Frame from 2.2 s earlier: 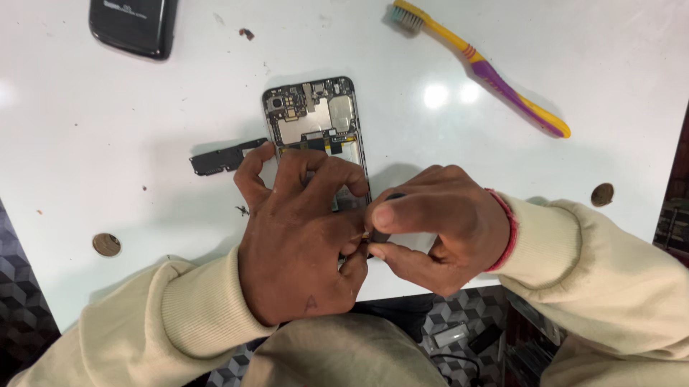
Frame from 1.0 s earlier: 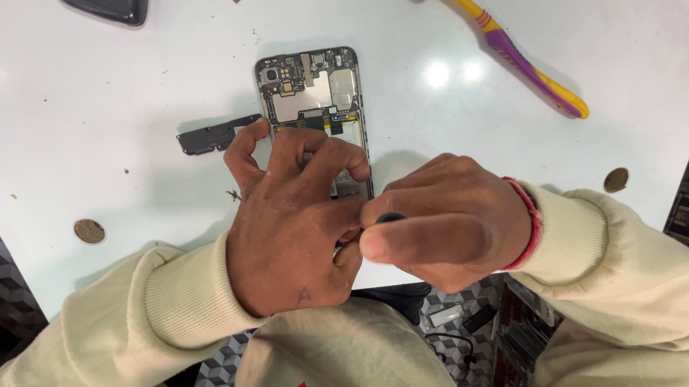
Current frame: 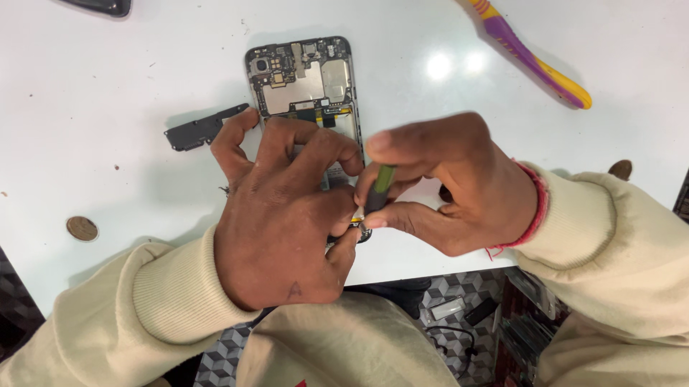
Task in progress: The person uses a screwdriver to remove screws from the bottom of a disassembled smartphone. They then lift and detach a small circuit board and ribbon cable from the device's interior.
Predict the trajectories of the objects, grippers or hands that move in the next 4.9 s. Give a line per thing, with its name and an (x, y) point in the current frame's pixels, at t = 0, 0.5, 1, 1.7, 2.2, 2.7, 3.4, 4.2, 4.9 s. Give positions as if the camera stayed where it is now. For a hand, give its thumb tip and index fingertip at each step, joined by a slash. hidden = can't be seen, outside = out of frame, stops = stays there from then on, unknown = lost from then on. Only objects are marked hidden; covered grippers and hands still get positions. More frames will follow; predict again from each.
green and black precision screwdriver: (378, 191) (378, 187) (378, 190) (366, 226) (393, 172) (387, 192) (386, 197) (379, 206) (382, 210)
left hand: (337, 237)/(334, 231) (345, 231)/(339, 228) (347, 231)/(338, 230) (344, 239)/(336, 234) (340, 233)/(342, 232) (343, 240)/(340, 234) (337, 239)/(337, 232) (344, 239)/(351, 223) (340, 240)/(349, 228)
right hand: (374, 223)/(379, 138) (376, 222)/(380, 124) (370, 222)/(363, 126) (367, 256)/(336, 222) (382, 213)/(404, 111) (375, 213)/(385, 143) (374, 227)/(372, 152) (368, 237)/(364, 165) (373, 245)/(366, 173)

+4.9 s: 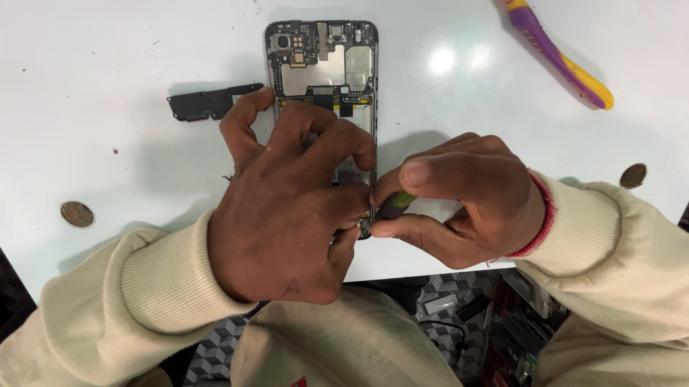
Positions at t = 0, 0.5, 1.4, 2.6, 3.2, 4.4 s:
green and black precision screwdriver: (395, 204) (396, 202) (394, 196) (397, 198) (406, 201) (428, 134)
opened smartphone with exposed internals: (320, 130) (322, 130) (320, 127) (320, 126) (322, 136) (311, 156)
left hand: (345, 233)/(355, 221) (353, 224)/(350, 224) (340, 227)/(344, 232) (341, 226)/(344, 230) (353, 233)/(348, 236) (324, 227)/(329, 234)
right hand: (381, 241)/(384, 164) (383, 241)/(388, 164) (381, 235)/(380, 158) (378, 230)/(384, 152) (384, 240)/(398, 153) (413, 154)/(444, 182)

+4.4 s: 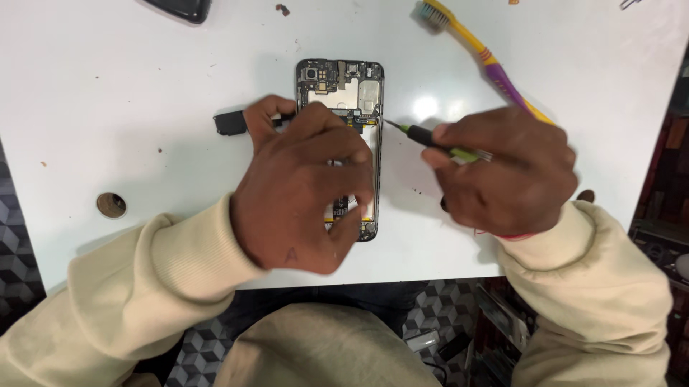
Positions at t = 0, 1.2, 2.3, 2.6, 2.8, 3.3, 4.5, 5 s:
green and black precision screwdriver: (433, 141) (398, 144) stops
left hand: (343, 213)/(348, 216) (336, 137)/(343, 110) (332, 132)/(338, 105) stops
right hand: (422, 153)/(449, 170) (380, 237)/(373, 237) (376, 225)/(375, 228) (375, 231)/(366, 230) (376, 230)/(362, 230) (386, 231)/(372, 228) (375, 232)/(369, 229) (377, 226)/(374, 226)

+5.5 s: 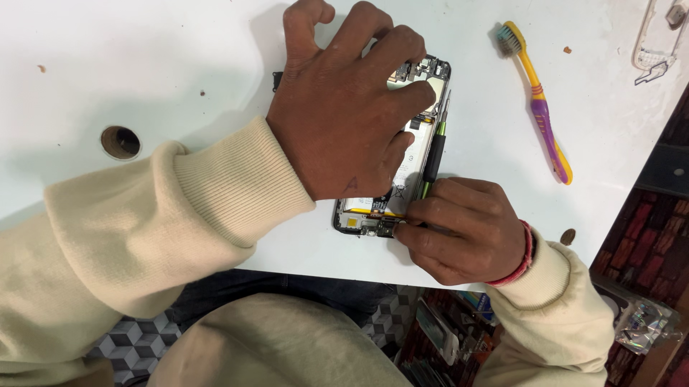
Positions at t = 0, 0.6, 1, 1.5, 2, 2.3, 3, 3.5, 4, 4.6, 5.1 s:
left hand: (395, 129)/(406, 104) (393, 128)/(405, 100) (393, 126)/(404, 99) (393, 126)/(402, 103) (392, 127)/(401, 100) (388, 127)/(400, 101) (383, 133)/(399, 99) (377, 135)/(393, 103) (378, 150)/(388, 95) (368, 139)/(379, 109) (375, 140)/(389, 104)
right hand: (410, 231)/(403, 230) (412, 231)/(403, 228) (414, 230)/(406, 225) (422, 227)/(409, 227) (400, 229)/(402, 225) (405, 224)/(403, 223) (396, 222)/(397, 223) (397, 223)/(391, 223) (397, 225)/(391, 222) (410, 237)/(392, 224) (391, 222)/(407, 247)

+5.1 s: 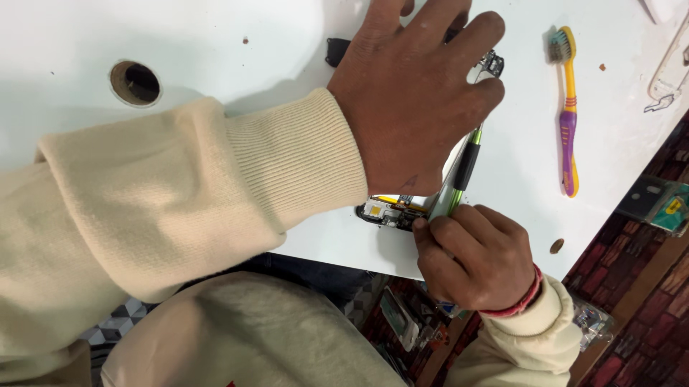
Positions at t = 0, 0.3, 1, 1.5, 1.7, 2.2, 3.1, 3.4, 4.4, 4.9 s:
left hand: (425, 132)/(455, 97) (436, 122)/(469, 91) (438, 123)/(457, 99) (426, 129)/(458, 93) (422, 135)/(450, 92) (421, 131)/(452, 90) (432, 121)/(454, 90) (427, 156)/(458, 91) (397, 211)/(474, 114) (394, 203)/(473, 116)
right hand: (423, 220)/(437, 249) (432, 227)/(426, 229) (442, 238)/(429, 230) (439, 233)/(424, 229) (435, 231)/(422, 228) (420, 224)/(416, 228) (433, 230)/(431, 229) (428, 224)/(426, 219) (424, 213)/(428, 211) (438, 218)/(433, 215)

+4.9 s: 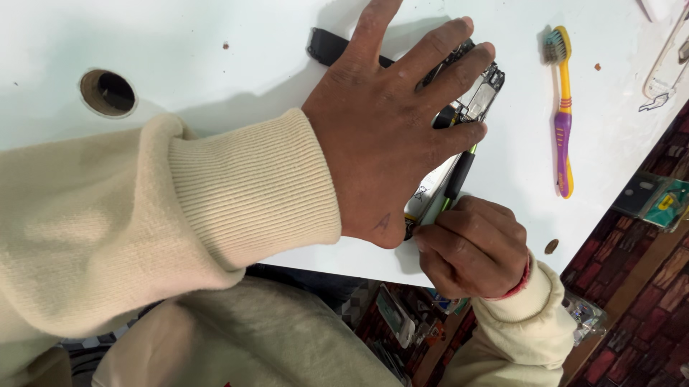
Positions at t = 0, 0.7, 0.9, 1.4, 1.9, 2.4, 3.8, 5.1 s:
green and black precision screwdriver: (460, 175) (460, 175) (460, 175) (460, 202) (515, 158) (518, 163) (479, 185) (526, 152)
opened smartphone with exposed internals: (426, 147) (429, 150) (433, 151) (445, 144) (447, 143) (444, 143) (444, 142) (472, 127)
left hand: (384, 213)/(466, 124) (372, 210)/(470, 129) (378, 208)/(479, 134) (417, 225)/(495, 131) (410, 223)/(488, 130) (405, 223)/(488, 134) (407, 226)/(484, 133) (438, 210)/(460, 216)
right hand: (430, 230)/(423, 228) (433, 242)/(425, 237) (489, 220)/(474, 210) (492, 198)/(483, 187) (507, 181)/(511, 148) (514, 187)/(517, 154) (478, 208)/(476, 181) (509, 175)/(591, 118)

